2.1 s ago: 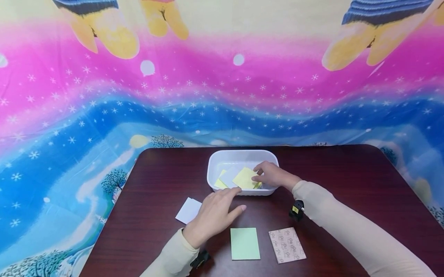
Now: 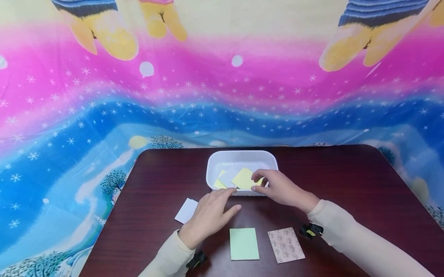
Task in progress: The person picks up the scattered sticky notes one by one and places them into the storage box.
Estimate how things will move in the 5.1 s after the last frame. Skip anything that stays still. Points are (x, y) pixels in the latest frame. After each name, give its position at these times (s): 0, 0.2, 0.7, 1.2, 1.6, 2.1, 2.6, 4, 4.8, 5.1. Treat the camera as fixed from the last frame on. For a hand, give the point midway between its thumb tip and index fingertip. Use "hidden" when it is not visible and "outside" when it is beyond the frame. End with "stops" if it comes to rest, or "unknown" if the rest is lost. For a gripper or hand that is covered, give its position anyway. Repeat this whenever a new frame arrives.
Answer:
left hand: (241, 198) (241, 200) (242, 206) (242, 210) (241, 213) (236, 212) (229, 211) (198, 203) (197, 211) (197, 210)
right hand: (254, 186) (254, 190) (255, 199) (257, 207) (257, 212) (254, 216) (251, 213) (242, 211) stops

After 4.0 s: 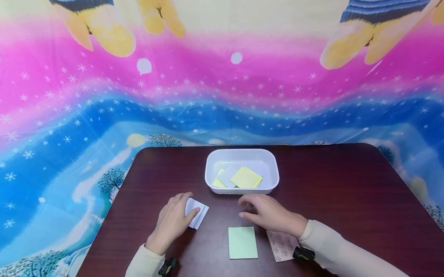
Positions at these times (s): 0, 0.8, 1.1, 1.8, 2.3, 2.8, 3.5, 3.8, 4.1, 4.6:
pale lavender sticky note pad: (194, 211) (194, 210) (194, 210) (191, 205) (189, 203) (189, 200) (190, 193) (191, 192) (192, 190) (197, 187)
left hand: (197, 202) (196, 210) (195, 209) (192, 204) (191, 201) (191, 199) (191, 194) (192, 192) (194, 191) (199, 188)

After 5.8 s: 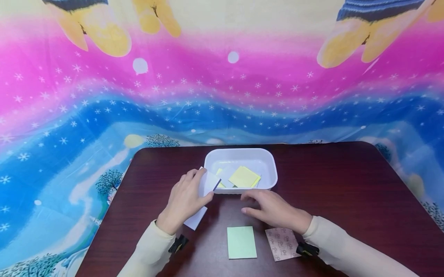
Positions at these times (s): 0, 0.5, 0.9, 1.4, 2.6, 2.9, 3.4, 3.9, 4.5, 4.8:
pale lavender sticky note pad: (208, 182) (213, 180) (216, 179) (222, 174) (229, 167) (230, 167) (232, 172) (231, 175) (228, 178) (228, 178)
left hand: (210, 181) (215, 180) (217, 179) (222, 174) (230, 167) (231, 168) (232, 171) (232, 172) (232, 168) (233, 168)

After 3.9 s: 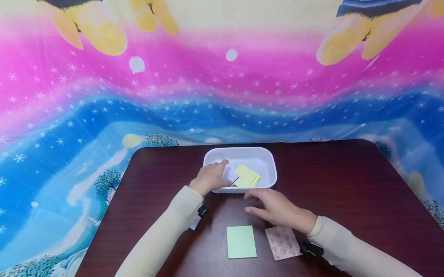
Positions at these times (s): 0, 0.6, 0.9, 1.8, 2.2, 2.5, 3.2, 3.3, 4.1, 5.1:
left hand: (232, 172) (231, 167) (232, 167) (231, 173) (231, 179) (231, 182) (234, 191) (235, 193) (241, 200) (250, 209)
right hand: (247, 205) (247, 205) (248, 204) (253, 202) (256, 203) (260, 204) (266, 205) (266, 206) (273, 211) (280, 228)

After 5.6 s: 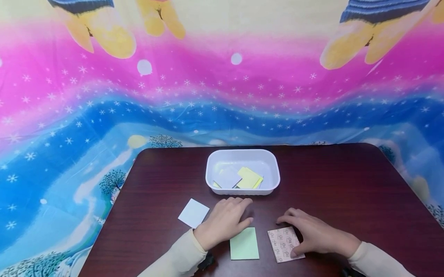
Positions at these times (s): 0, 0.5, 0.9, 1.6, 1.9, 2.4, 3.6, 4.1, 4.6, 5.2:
brown patterned sticky note pad: (286, 244) (286, 243) (285, 242) (287, 241) (286, 242) (285, 242) (285, 227) (284, 223) (283, 219) (282, 216)
right hand: (285, 239) (287, 243) (290, 242) (289, 241) (286, 238) (282, 231) (284, 216) (284, 211) (284, 208) (284, 205)

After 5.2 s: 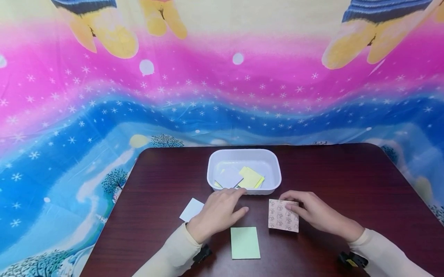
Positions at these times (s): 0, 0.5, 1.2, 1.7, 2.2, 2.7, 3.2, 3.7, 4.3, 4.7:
brown patterned sticky note pad: (284, 215) (282, 209) (278, 203) (275, 198) (272, 191) (268, 184) (264, 176) (259, 172) (256, 168) (254, 172)
left hand: (249, 200) (246, 198) (242, 194) (239, 192) (238, 190) (236, 187) (235, 182) (233, 179) stops
right hand: (285, 205) (284, 199) (281, 192) (279, 188) (277, 181) (274, 175) (271, 168) (266, 163) (263, 159) (260, 164)

